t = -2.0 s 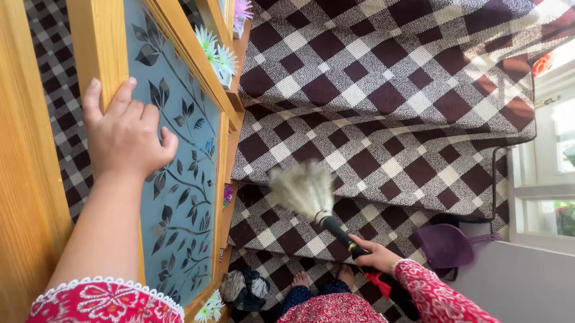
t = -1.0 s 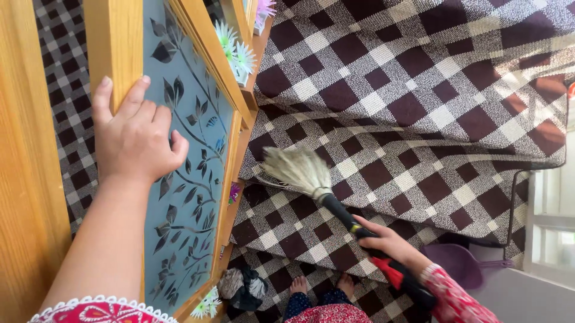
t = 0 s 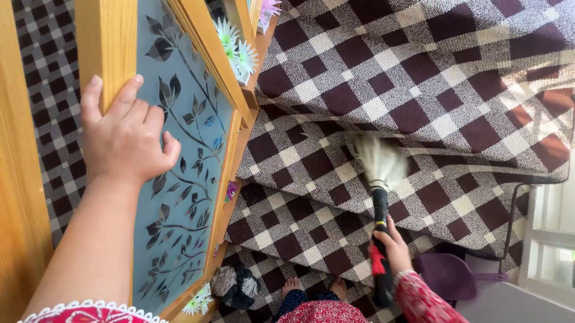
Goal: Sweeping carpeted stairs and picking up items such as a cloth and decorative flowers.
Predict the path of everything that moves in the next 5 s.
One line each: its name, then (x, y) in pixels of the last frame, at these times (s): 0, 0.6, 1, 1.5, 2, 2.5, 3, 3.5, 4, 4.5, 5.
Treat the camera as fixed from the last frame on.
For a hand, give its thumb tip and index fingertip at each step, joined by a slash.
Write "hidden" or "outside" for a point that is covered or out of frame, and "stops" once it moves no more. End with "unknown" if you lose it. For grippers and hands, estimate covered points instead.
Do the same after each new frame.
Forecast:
hand broom with black handle: (380, 208) (342, 206) (322, 213) (341, 188) (322, 209) (311, 215) (309, 205) (303, 197) (300, 202) (316, 198) (312, 202)
left hand: (164, 127)/(148, 126) (161, 127)/(145, 126) (159, 128)/(143, 125) (162, 131)/(147, 128) (163, 130)/(151, 128) (156, 132)/(147, 131) (160, 135)/(147, 134) (160, 136)/(147, 134) (152, 135)/(143, 128) stops
right hand: (377, 234)/(384, 213) (352, 238)/(352, 210) (327, 240)/(328, 215) (352, 213)/(350, 192) (349, 234)/(335, 208) (333, 233)/(317, 209) (332, 220)/(316, 199) (324, 216)/(313, 191) (320, 220)/(309, 195) (344, 226)/(330, 198) (332, 213)/(317, 193)

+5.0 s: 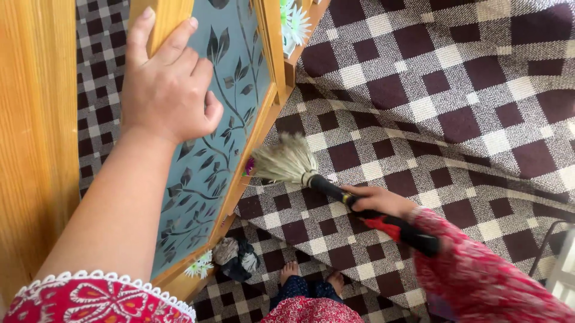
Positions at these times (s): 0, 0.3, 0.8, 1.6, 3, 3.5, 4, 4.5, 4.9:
hand broom with black handle: (335, 193) (357, 152) (351, 178) (345, 164) (332, 141) (342, 148) (355, 175) (337, 181) (319, 187)
left hand: (199, 90)/(192, 83) (204, 87)/(195, 81) (211, 86)/(200, 83) (207, 86)/(198, 82) (212, 88)/(200, 83) (210, 88)/(199, 84) (206, 91)/(194, 83) (198, 91)/(185, 85) (207, 101)/(197, 89)
right hand: (356, 208)/(341, 186) (370, 171)/(367, 152) (371, 203)/(360, 179) (355, 186)/(352, 172) (342, 155)/(336, 138) (355, 166)/(349, 148) (373, 201)/(364, 177) (346, 215)/(345, 191) (332, 206)/(326, 185)

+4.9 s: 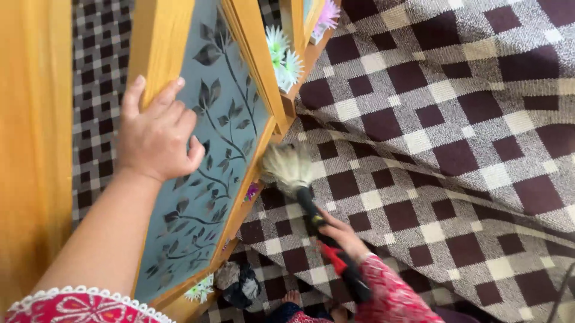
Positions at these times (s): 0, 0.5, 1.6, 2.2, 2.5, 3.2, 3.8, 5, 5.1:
hand broom with black handle: (311, 211) (320, 221) (313, 237) (295, 239) (296, 242) (295, 240) (313, 235) (283, 200) (311, 215)
left hand: (193, 136)/(183, 126) (188, 128)/(180, 121) (212, 130)/(204, 118) (286, 272)/(272, 253) (297, 278)/(302, 282) (296, 295)/(294, 263) (299, 279)/(298, 255) (285, 241)/(281, 223) (303, 256)/(299, 237)
right hand: (322, 230)/(318, 209) (338, 253)/(330, 223) (331, 254)/(322, 234) (309, 283)/(306, 260) (301, 282)/(308, 258) (316, 281)/(314, 266) (361, 320)/(354, 316) outside outside

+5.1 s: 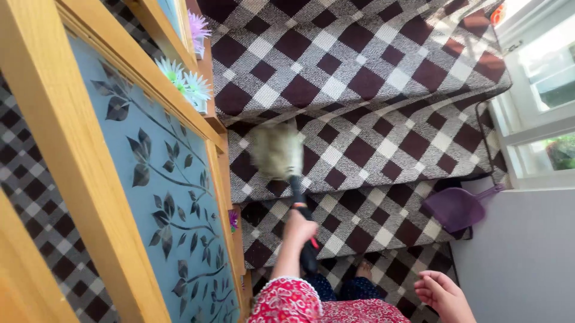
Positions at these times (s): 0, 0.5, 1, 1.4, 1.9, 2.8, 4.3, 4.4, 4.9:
hand broom with black handle: (296, 192) (264, 194) (309, 208) (313, 214) (269, 195) (379, 217) (468, 201) (481, 197) (475, 190)
left hand: (311, 227)/(300, 215) (285, 223)/(272, 216) (308, 248)/(302, 233) (320, 252)/(310, 239) (288, 227)/(276, 215) (370, 254)/(367, 241) (453, 228)/(446, 218) (466, 226)/(459, 213) (460, 214)/(455, 208)
right hand: (428, 275)/(420, 274) (427, 276)/(418, 274) (412, 265)/(405, 264) (416, 276)/(408, 275) (410, 274)/(402, 274) (451, 290)/(438, 293) (524, 270)/(511, 269) (528, 270)/(515, 269) (528, 277)/(516, 277)

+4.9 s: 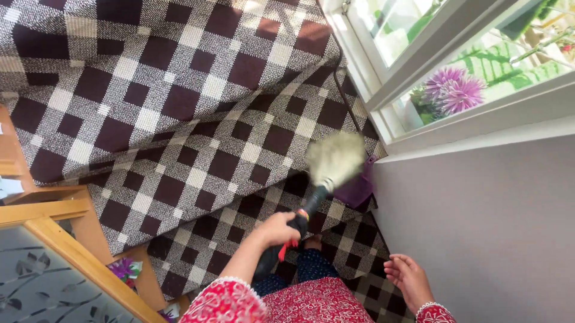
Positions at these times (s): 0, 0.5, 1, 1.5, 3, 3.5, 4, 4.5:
hand broom with black handle: (314, 201) (308, 146) (328, 152) (316, 161) (339, 137) (342, 169) (300, 149) (304, 146)
left hand: (296, 238)/(299, 226) (311, 181)/(305, 173) (318, 189)/(315, 177) (296, 199)/(298, 188) (332, 165)/(329, 168) (325, 197)/(324, 180) (294, 186)/(287, 169) (281, 186)/(282, 162)
right hand: (397, 257)/(390, 258) (399, 264)/(391, 263) (397, 263)/(389, 264) (396, 266)/(386, 265) (400, 269)/(392, 268) (394, 268)/(386, 268) (392, 266)/(383, 267) (390, 261)/(382, 261)

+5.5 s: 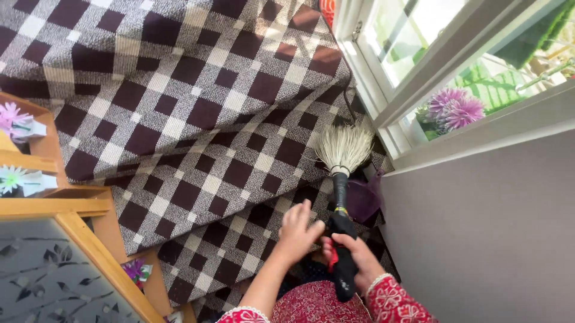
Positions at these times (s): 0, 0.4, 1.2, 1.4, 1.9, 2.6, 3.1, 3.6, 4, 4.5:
hand broom with black handle: (341, 201) (376, 190) (291, 215) (246, 242) (224, 245) (168, 287) (143, 251) (185, 215) (178, 295) (208, 291)
left hand: (321, 225)/(307, 202) (281, 237)/(286, 232) (228, 244)/(235, 242) (212, 245)/(217, 241) outside outside outside outside outside outside
right hand: (339, 237)/(333, 241) (368, 228)/(371, 227) (311, 255)/(314, 243) (286, 286)/(281, 264) (250, 277)/(254, 260) (202, 306)/(204, 290) (169, 269)/(173, 255) (213, 249)/(219, 232) outside/(219, 311) outside/(245, 319)

